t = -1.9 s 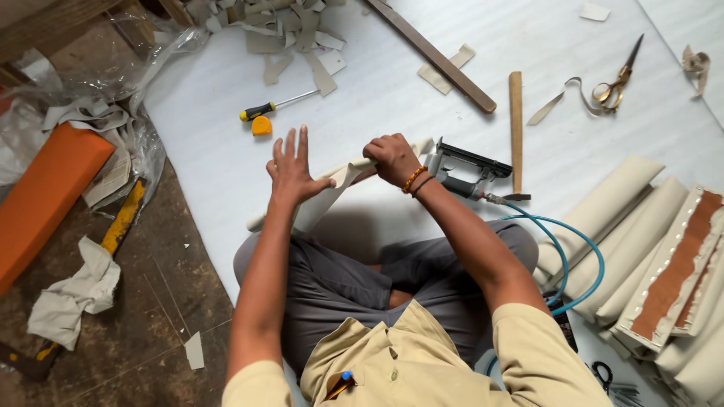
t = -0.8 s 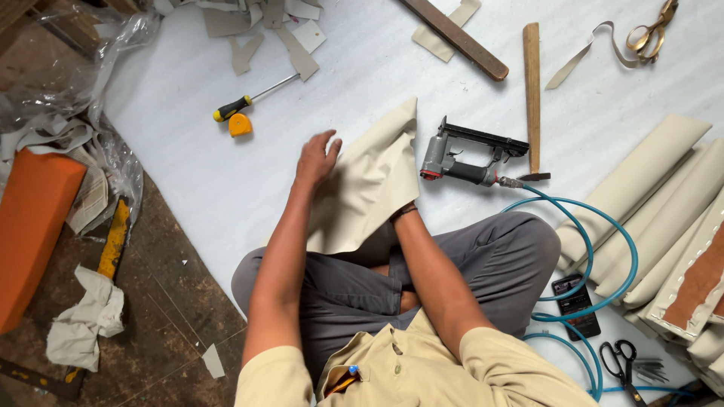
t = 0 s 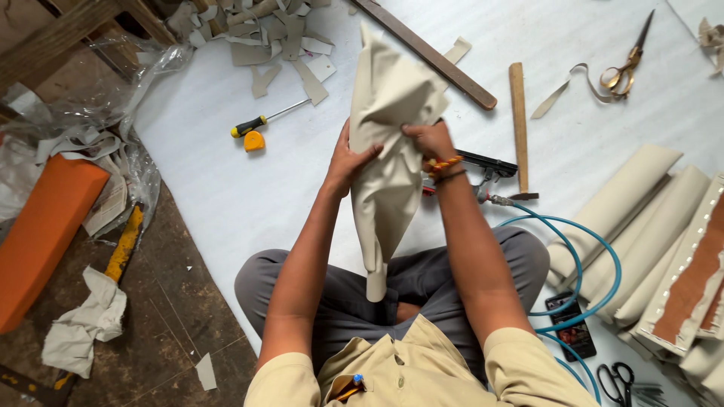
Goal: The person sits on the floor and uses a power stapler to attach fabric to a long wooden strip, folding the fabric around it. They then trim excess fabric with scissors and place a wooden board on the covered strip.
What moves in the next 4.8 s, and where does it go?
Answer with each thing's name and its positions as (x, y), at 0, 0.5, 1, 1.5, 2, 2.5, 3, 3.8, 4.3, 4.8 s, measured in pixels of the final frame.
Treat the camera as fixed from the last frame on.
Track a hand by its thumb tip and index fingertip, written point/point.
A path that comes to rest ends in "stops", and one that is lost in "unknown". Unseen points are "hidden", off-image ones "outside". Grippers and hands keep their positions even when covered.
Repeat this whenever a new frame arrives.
wooden strip wrapped in cream fabric: (387, 153) (387, 186) (389, 209) (385, 217) (401, 208) (399, 206) (391, 209) (398, 220) (398, 216) (400, 225)
left hand: (383, 147)/(362, 114) (387, 176)/(359, 145) (394, 203)/(364, 173) (390, 218)/(362, 178) (396, 216)/(373, 171) (397, 213)/(383, 171) (400, 203)/(370, 161) (409, 208)/(388, 152) (408, 209)/(381, 146) (396, 206)/(394, 148)
right hand: (400, 122)/(401, 114) (385, 133)/(389, 135) (390, 137)/(392, 143) (384, 148)/(387, 161) (393, 162)/(398, 156) (403, 145)/(408, 153) (398, 141)/(397, 153) (403, 158)/(404, 154) (403, 155)/(407, 151) (400, 153)/(406, 154)

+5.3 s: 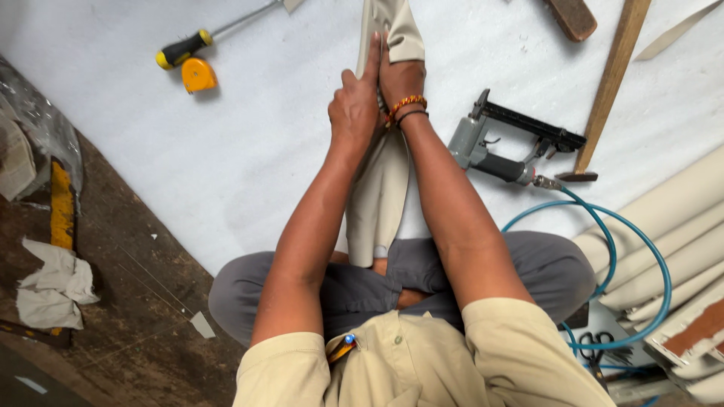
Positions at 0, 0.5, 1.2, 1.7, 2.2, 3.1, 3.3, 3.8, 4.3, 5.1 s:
wooden strip wrapped in cream fabric: (382, 130) (404, 108) (404, 105) (408, 110) (412, 110) (412, 111) (410, 110) (413, 93) (425, 98) (437, 99)
grey pneumatic stapler with blue hose: (509, 141) (505, 132) (415, 31) (404, 23) (400, 29) (390, 50) (391, 44) (531, 44) (533, 61) (533, 61)
left hand: (374, 95)/(372, 30) (402, 108)/(381, 21) (408, 108)/(387, 22) (412, 111)/(393, 24) (413, 109)/(396, 27) (409, 108)/(397, 37) (411, 108)/(392, 27) (415, 101)/(395, 12) (428, 83)/(394, 36) (438, 89)/(414, 50)
right hand: (379, 30)/(386, 40) (471, 151)/(498, 128) (464, 51)/(463, 24) (459, 39)/(453, 13) (460, 47)/(459, 25) (457, 62)/(454, 37) (458, 50)/(459, 26) (531, 68)/(540, 39) (449, 41)/(481, 19) (448, 70)/(452, 50)

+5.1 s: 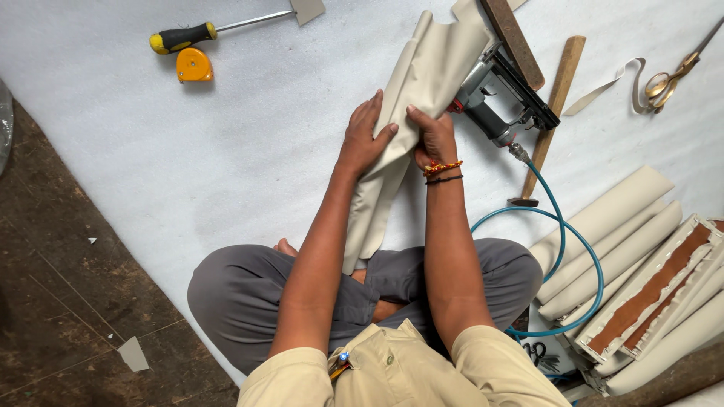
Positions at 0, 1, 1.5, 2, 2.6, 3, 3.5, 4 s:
wooden strip wrapped in cream fabric: (398, 133) (372, 152) (375, 165) (371, 154) (382, 169) (375, 159) (371, 152) (386, 143)
left hand: (399, 126)/(379, 89) (356, 125)/(354, 98) (375, 148)/(370, 115) (398, 158)/(372, 89) (399, 152)/(389, 103) (384, 140)/(393, 105) (369, 128)/(379, 97) (382, 127)/(386, 91)
right hand: (410, 109)/(413, 93) (399, 111)/(388, 122) (391, 126)/(389, 129) (385, 110)/(383, 119) (395, 120)/(391, 131) (388, 106)/(386, 116) (381, 95)/(381, 113) (471, 123)/(488, 108)

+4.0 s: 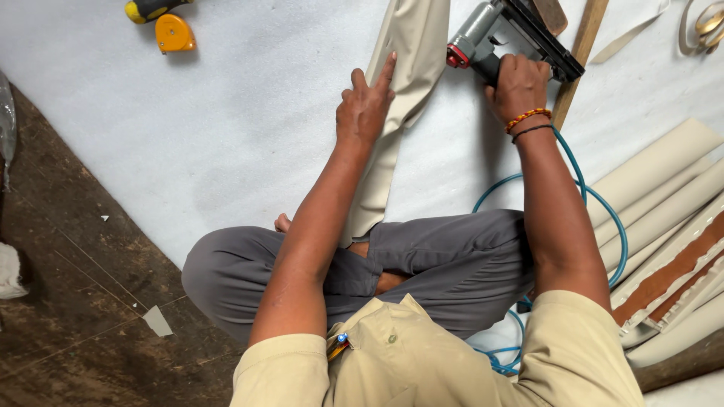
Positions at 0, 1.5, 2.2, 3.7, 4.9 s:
wooden strip wrapped in cream fabric: (396, 111) (410, 105) (407, 84) (406, 84) (394, 113)
grey pneumatic stapler with blue hose: (507, 45) (485, 69) (492, 97) (496, 112) (496, 112)
left hand: (392, 94)/(394, 53) (404, 90)/(407, 48) (386, 63)/(403, 19) (406, 37)/(399, 24) (398, 123)/(374, 83)
right hand: (490, 83)/(510, 65) (500, 100)/(514, 64) (477, 120)/(483, 110) (404, 52)/(406, 78) (399, 67)/(408, 92)

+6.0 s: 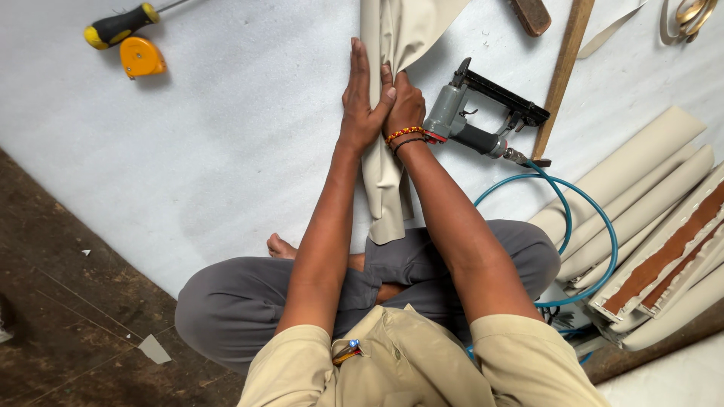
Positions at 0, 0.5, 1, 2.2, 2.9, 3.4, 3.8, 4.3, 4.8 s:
wooden strip wrapped in cream fabric: (382, 107) (372, 102) (370, 94) (389, 93) (391, 88) (389, 95) (393, 73) (381, 68) (384, 58)
grey pneumatic stapler with blue hose: (481, 110) (481, 110) (481, 110) (399, 59) (421, 64) (389, 85) (499, 55) (502, 80) (502, 80)
left hand: (396, 84)/(361, 36) (373, 84)/(365, 49) (366, 77)/(355, 38) (376, 82)/(370, 53) (382, 77)/(354, 35) (374, 81)/(336, 40) (378, 64)/(346, 20) (360, 118)/(336, 67) (370, 146)/(332, 89)
right hand: (382, 64)/(390, 89) (368, 54)/(378, 80) (360, 52)/(376, 74) (438, 66)/(430, 47) (458, 71)/(456, 51) (429, 83)/(422, 61) (499, 71)/(498, 54) (374, 86)/(417, 63) (400, 55)/(400, 44)

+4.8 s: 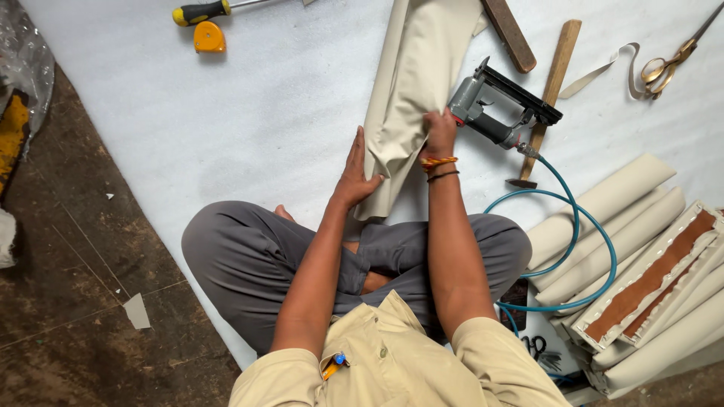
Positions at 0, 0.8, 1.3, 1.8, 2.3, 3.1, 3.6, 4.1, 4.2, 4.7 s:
wooden strip wrapped in cream fabric: (405, 104) (388, 106) (394, 109) (396, 114) (396, 106) (391, 142) (389, 130) (385, 130) (383, 128) (384, 114)
left hand: (382, 178)/(357, 123) (369, 181)/(355, 131) (383, 170)/(361, 116) (379, 134)/(368, 99) (388, 147)/(377, 105) (412, 180)/(378, 121) (410, 157)/(381, 97) (387, 139)/(388, 108) (378, 140)/(383, 109) (371, 133)/(382, 101)
right hand: (419, 102)/(420, 95) (387, 102)/(388, 128) (388, 104)/(391, 130) (391, 110)/(398, 107) (397, 77)/(393, 113) (400, 107)/(391, 141) (396, 98)/(386, 135) (387, 96)/(383, 134) (384, 94)/(380, 133) (378, 85)/(385, 117)

